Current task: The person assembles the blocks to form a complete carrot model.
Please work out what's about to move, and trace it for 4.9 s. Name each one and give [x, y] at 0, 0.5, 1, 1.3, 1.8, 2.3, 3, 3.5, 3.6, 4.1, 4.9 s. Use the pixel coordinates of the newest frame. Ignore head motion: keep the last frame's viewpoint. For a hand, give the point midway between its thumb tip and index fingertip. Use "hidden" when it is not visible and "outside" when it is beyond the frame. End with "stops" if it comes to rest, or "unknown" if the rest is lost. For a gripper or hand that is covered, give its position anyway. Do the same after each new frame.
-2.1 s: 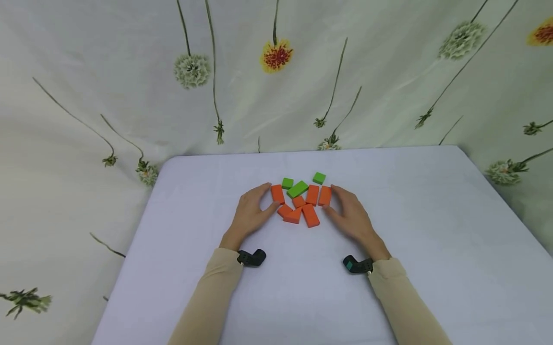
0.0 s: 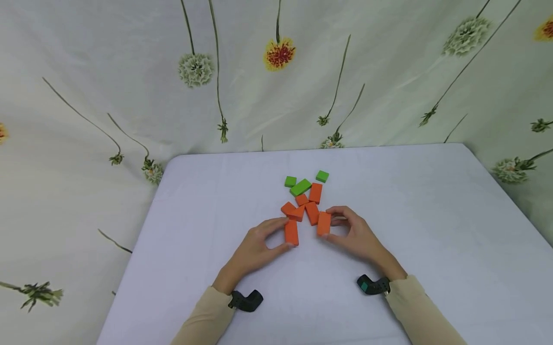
orange rectangular block: [324, 224] [311, 238] [307, 237] stops
orange rectangular block: [312, 213] [312, 213] [312, 213] [312, 213] [312, 213] [312, 213] [312, 209] [313, 210] [314, 210] [317, 212] [318, 233]
right hand: [313, 224] [301, 238] [296, 237] [295, 236] [295, 236] [300, 226] [303, 208] [301, 210] [302, 209] [304, 211] [303, 235]

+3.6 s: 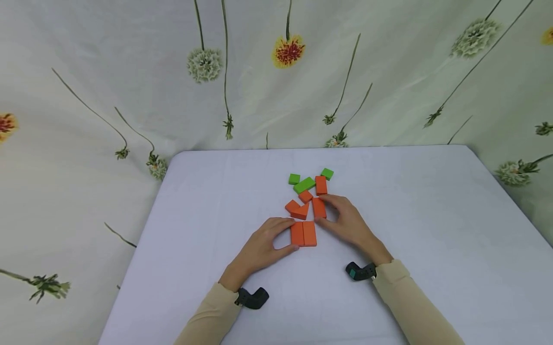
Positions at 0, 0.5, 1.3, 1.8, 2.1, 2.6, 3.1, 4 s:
orange rectangular block: [320, 208] [323, 210] [324, 232] stops
right hand: [306, 208] [309, 209] [307, 233] [305, 233] [305, 232] [305, 225] [302, 202] [294, 204]

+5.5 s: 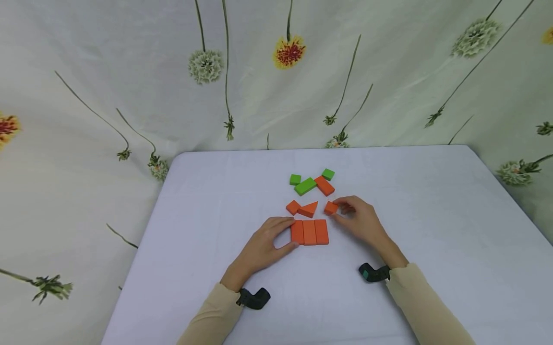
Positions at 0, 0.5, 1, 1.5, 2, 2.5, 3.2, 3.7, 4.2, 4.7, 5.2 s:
small orange square block: [331, 208] [322, 228] [312, 245] [308, 251] stops
small orange square block: [293, 207] [293, 207] [293, 207] [293, 207] [293, 207] [293, 207] [293, 207] [293, 207] [292, 206] [298, 206] [305, 208]
orange triangular block: [309, 210] [309, 210] [309, 210] [309, 210] [309, 210] [309, 210] [309, 210] [309, 196] stops
right hand: [323, 210] [313, 229] [304, 245] [300, 252] [298, 252] [298, 253] [292, 222] [290, 209] [286, 210] [291, 208] [296, 209]

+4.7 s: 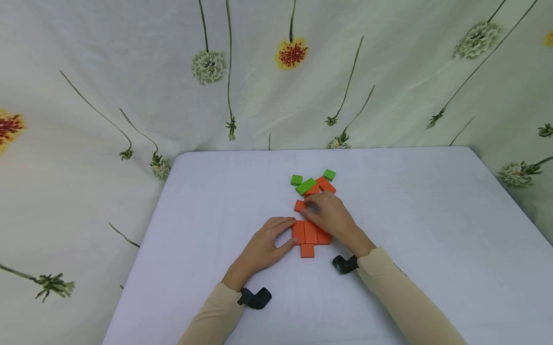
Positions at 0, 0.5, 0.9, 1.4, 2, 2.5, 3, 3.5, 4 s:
small orange square block: [300, 206] [306, 208] [313, 217] [322, 235] [322, 249] stops
right hand: [292, 208] [298, 210] [305, 216] [312, 236] [313, 250] [311, 252] [311, 251] [314, 227] [321, 196]

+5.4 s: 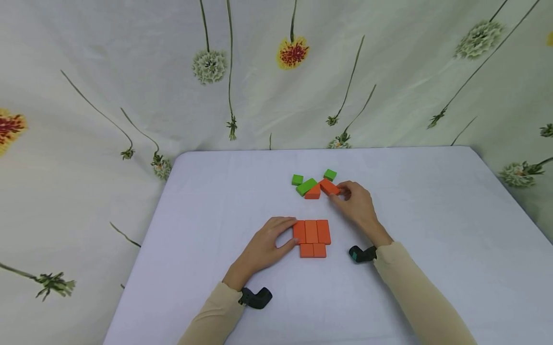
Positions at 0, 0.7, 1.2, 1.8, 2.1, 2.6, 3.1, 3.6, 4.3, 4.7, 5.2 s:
orange rectangular block: [330, 188] [332, 191] [329, 200] [325, 221] [322, 235] [317, 251] [315, 263] stops
right hand: [323, 192] [327, 195] [326, 204] [322, 226] [321, 238] [316, 255] [313, 264] [313, 265] [313, 267] [313, 244] [312, 207]

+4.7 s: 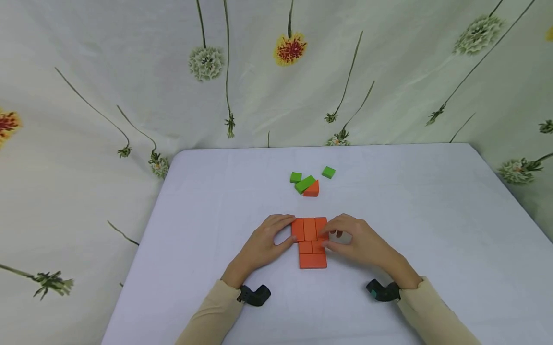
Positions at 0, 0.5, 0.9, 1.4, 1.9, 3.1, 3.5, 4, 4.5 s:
orange triangular block: [313, 190] [313, 190] [313, 190] [312, 190] [313, 194] [320, 202] [319, 212] [319, 233] [316, 254]
right hand: [311, 241] [311, 205] [309, 188] [306, 186] [305, 193] [310, 203] [309, 215] [309, 236] [307, 256]

